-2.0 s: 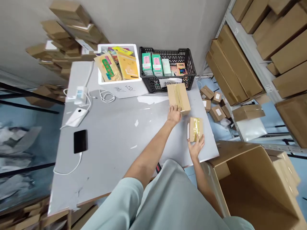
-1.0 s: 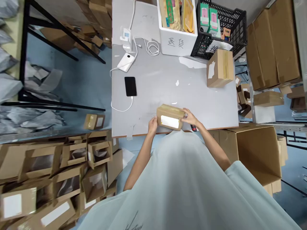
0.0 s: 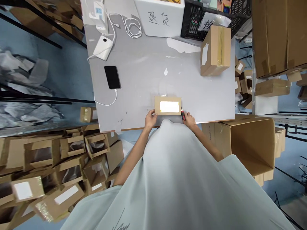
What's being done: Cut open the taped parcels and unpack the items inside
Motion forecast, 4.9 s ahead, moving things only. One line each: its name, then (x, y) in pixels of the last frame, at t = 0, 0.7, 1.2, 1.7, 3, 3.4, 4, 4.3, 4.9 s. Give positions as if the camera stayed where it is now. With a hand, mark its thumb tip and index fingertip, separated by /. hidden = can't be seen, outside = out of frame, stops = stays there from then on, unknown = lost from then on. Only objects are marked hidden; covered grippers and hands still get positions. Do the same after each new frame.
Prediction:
red and black utility knife: (183, 116) (185, 107) stops
right hand: (184, 120)/(183, 116) (183, 114)/(181, 107) (182, 107)/(181, 105) (184, 107)/(182, 107) (182, 107)/(181, 108) (184, 112)/(184, 109) (182, 112)/(182, 110) (182, 108)/(182, 107) (185, 110)/(184, 109)

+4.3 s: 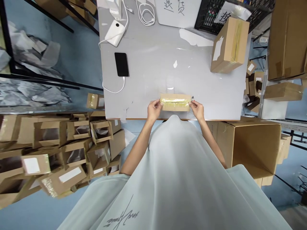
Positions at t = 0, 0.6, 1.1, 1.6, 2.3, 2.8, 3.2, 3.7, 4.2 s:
small taped cardboard parcel: (175, 102) (176, 102) (175, 101) (175, 103) (174, 101) (174, 101) (180, 101) (169, 102) (179, 101)
left hand: (162, 104)/(161, 100) (159, 104)/(159, 103) (162, 98)/(161, 96) (160, 104)/(162, 106) (160, 106)/(160, 103) (162, 100)/(164, 103) (171, 103)/(170, 101) (164, 105)/(164, 101) (170, 105)/(169, 100)
right hand: (188, 103)/(188, 102) (191, 105)/(190, 104) (187, 100)/(188, 98) (186, 109)/(188, 107) (186, 107)/(185, 103) (181, 108)/(182, 106) (181, 106)/(188, 101) (177, 105)/(179, 100) (184, 106)/(191, 100)

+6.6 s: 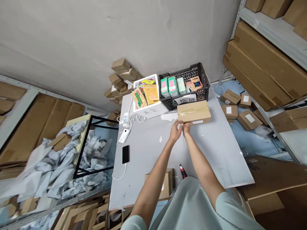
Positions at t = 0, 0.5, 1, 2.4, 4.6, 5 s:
small taped cardboard parcel: (162, 185) (159, 184) (156, 181) (153, 184) (152, 186) (158, 182)
red and black utility knife: (183, 172) (180, 171) (177, 171) (191, 166) (174, 175) (183, 171)
left hand: (182, 125)/(182, 121) (148, 168)/(149, 171) (151, 175)/(152, 172) (152, 190)/(154, 172) (150, 191)/(153, 171) (155, 188)/(154, 171)

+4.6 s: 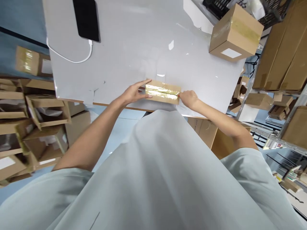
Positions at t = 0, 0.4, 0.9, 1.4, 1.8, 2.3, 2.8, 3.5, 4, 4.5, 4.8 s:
small taped cardboard parcel: (163, 93) (164, 93) (155, 93) (174, 95) (174, 95) (175, 94) (175, 95) (175, 98) stops
red and black utility knife: (181, 95) (186, 97) (180, 102) (187, 99) (185, 104) (169, 102) (168, 100) (165, 104) (164, 107) (165, 111) (166, 113)
left hand: (154, 96)/(151, 80) (157, 98)/(150, 81) (141, 97)/(134, 78) unknown
right hand: (182, 99)/(181, 99) (186, 98)/(185, 98) (180, 98)/(176, 97) (186, 99)/(185, 92) (183, 103)/(185, 97) (167, 103)/(166, 101) (166, 101)/(165, 101) (166, 107)/(166, 107) (166, 109)/(165, 110) unknown

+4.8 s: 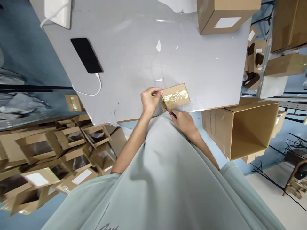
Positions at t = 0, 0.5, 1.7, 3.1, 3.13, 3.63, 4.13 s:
red and black utility knife: (172, 114) (193, 101) (191, 102) (190, 98) (190, 98) (192, 105) (192, 103)
left hand: (160, 92)/(162, 91) (185, 99)/(186, 97) (187, 105)/(188, 96) (186, 105)/(188, 97) (186, 105)/(188, 97) (185, 108)/(189, 101) (186, 108)/(189, 101)
right hand: (173, 114)/(172, 114) (192, 102)/(190, 100) (191, 105)/(192, 104) (189, 101)/(191, 99) (189, 101)/(191, 100) (191, 106)/(193, 106) (194, 109)/(193, 107)

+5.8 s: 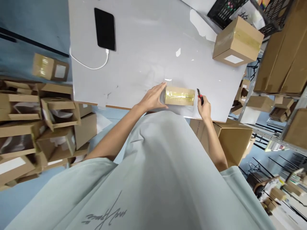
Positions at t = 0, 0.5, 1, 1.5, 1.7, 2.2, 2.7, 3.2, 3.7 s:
small taped cardboard parcel: (179, 96) (180, 97) (179, 98) (178, 98) (178, 98) (171, 97) (184, 98) (186, 100) (187, 99)
red and black utility knife: (201, 98) (178, 99) (182, 97) (193, 99) (208, 102) (190, 104) (194, 106) (198, 108) (181, 106)
left hand: (168, 108)/(166, 83) (171, 105)/(171, 86) (169, 106)/(170, 85) (169, 107)/(169, 86) (169, 106)/(167, 86) (160, 106)/(154, 86) (173, 109)/(174, 87) (179, 94)/(181, 92) (179, 94)/(181, 93)
right hand: (199, 98)/(197, 97) (174, 100)/(177, 99) (175, 97)/(175, 98) (186, 100)/(186, 100) (204, 101)/(203, 102) (186, 98)/(187, 101) unknown

